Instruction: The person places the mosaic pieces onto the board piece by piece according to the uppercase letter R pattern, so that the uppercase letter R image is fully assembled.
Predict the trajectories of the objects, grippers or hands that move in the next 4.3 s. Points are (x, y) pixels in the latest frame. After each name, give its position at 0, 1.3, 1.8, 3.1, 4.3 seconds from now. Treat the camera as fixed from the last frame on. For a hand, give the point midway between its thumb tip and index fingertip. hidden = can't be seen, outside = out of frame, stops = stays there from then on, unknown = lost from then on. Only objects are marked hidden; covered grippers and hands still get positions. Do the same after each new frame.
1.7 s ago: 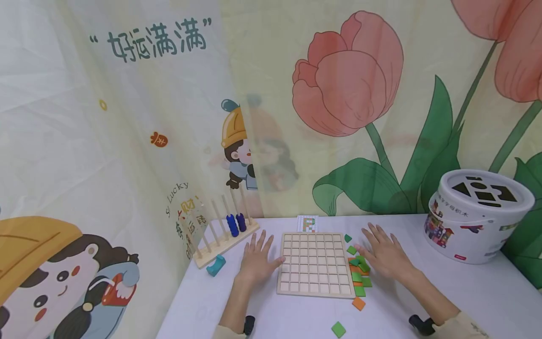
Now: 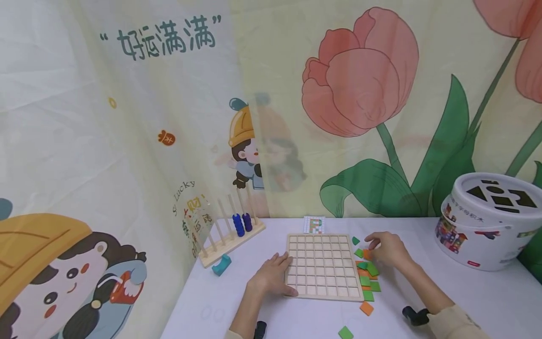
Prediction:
orange square tile: (367, 254) (335, 245) (321, 242) (309, 245) (310, 246)
right hand: (369, 249) (335, 239) (321, 237) (310, 241) (351, 246)

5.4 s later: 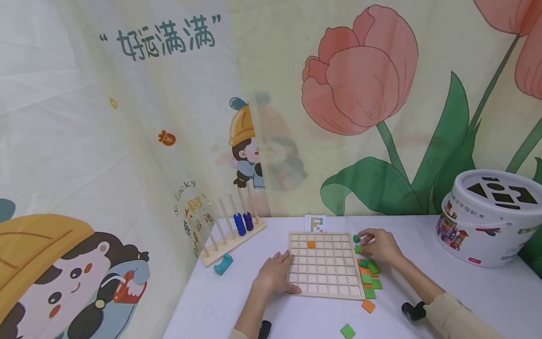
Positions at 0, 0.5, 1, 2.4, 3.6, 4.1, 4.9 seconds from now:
light green square tile: (359, 250) (345, 243) (333, 241) (319, 244) stops
right hand: (359, 245) (345, 235) (333, 234) (320, 240) (347, 242) (355, 257) (358, 261)

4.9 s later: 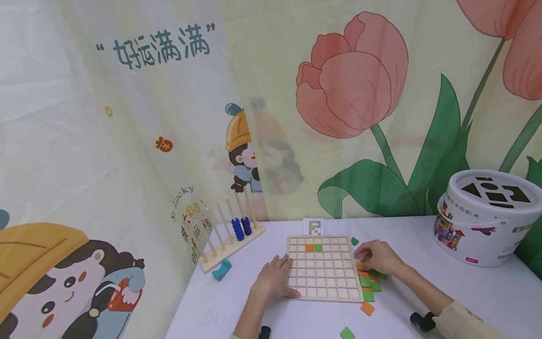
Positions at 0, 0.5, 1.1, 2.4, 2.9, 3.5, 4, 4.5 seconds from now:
orange square tile: (362, 266) (358, 260) (339, 248) (327, 248) stops
dark green corner tile: (355, 241) (355, 241) (355, 241) (355, 241) (355, 241) (356, 238) (353, 235) (342, 236)
right hand: (356, 263) (354, 256) (340, 243) (333, 238) (352, 234) (351, 241) (352, 234) (342, 235)

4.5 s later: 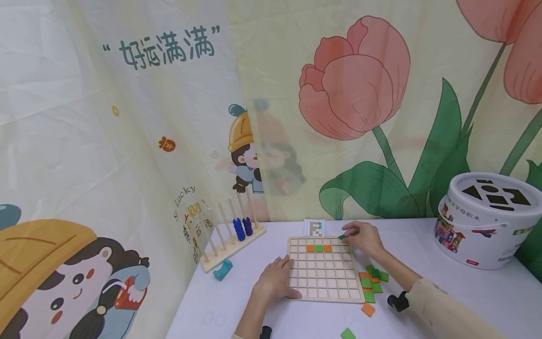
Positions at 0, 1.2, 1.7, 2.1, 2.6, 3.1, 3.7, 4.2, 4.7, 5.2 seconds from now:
dark green corner tile: (343, 236) (335, 247) stops
light green square tile: (366, 283) (366, 283) (366, 283) (366, 283) (366, 283) (366, 283) (365, 278) (355, 263) (333, 256) (320, 254)
right hand: (343, 236) (334, 244) (334, 245) (338, 244) (350, 252) (361, 279) (363, 279) (354, 263) (333, 250) (322, 247)

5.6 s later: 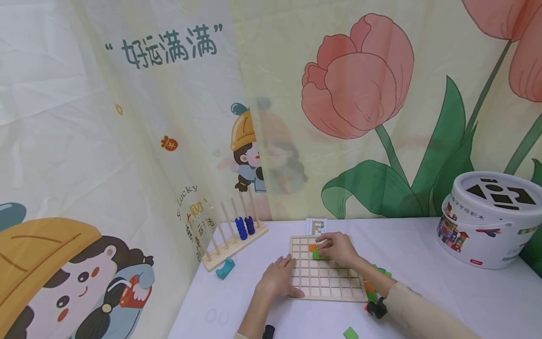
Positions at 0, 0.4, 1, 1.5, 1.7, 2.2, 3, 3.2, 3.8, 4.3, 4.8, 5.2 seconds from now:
orange square tile: hidden hidden hidden hidden hidden hidden (364, 264) (363, 261) (335, 256) (319, 259) (316, 261) (313, 261)
right hand: (316, 247) (313, 248) (312, 251) (316, 251) (322, 250) (344, 251) (361, 264) (360, 262) (334, 257) (317, 259) (314, 261) (312, 261)

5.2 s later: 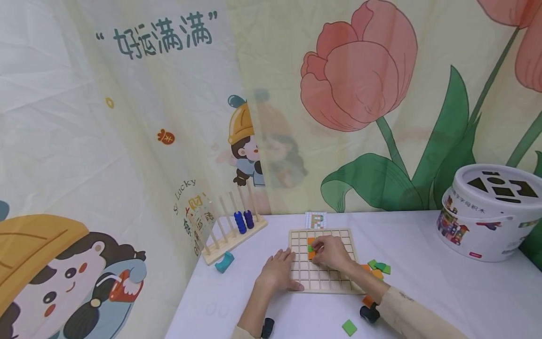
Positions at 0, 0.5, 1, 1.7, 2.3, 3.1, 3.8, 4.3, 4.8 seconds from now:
light green square tile: (373, 264) (373, 264) (373, 264) (373, 264) (373, 264) (374, 267) (357, 253) (343, 252) (332, 255)
right hand: (311, 256) (313, 257) (330, 245) (361, 250) (371, 263) (370, 261) (356, 248) (343, 247) (332, 250)

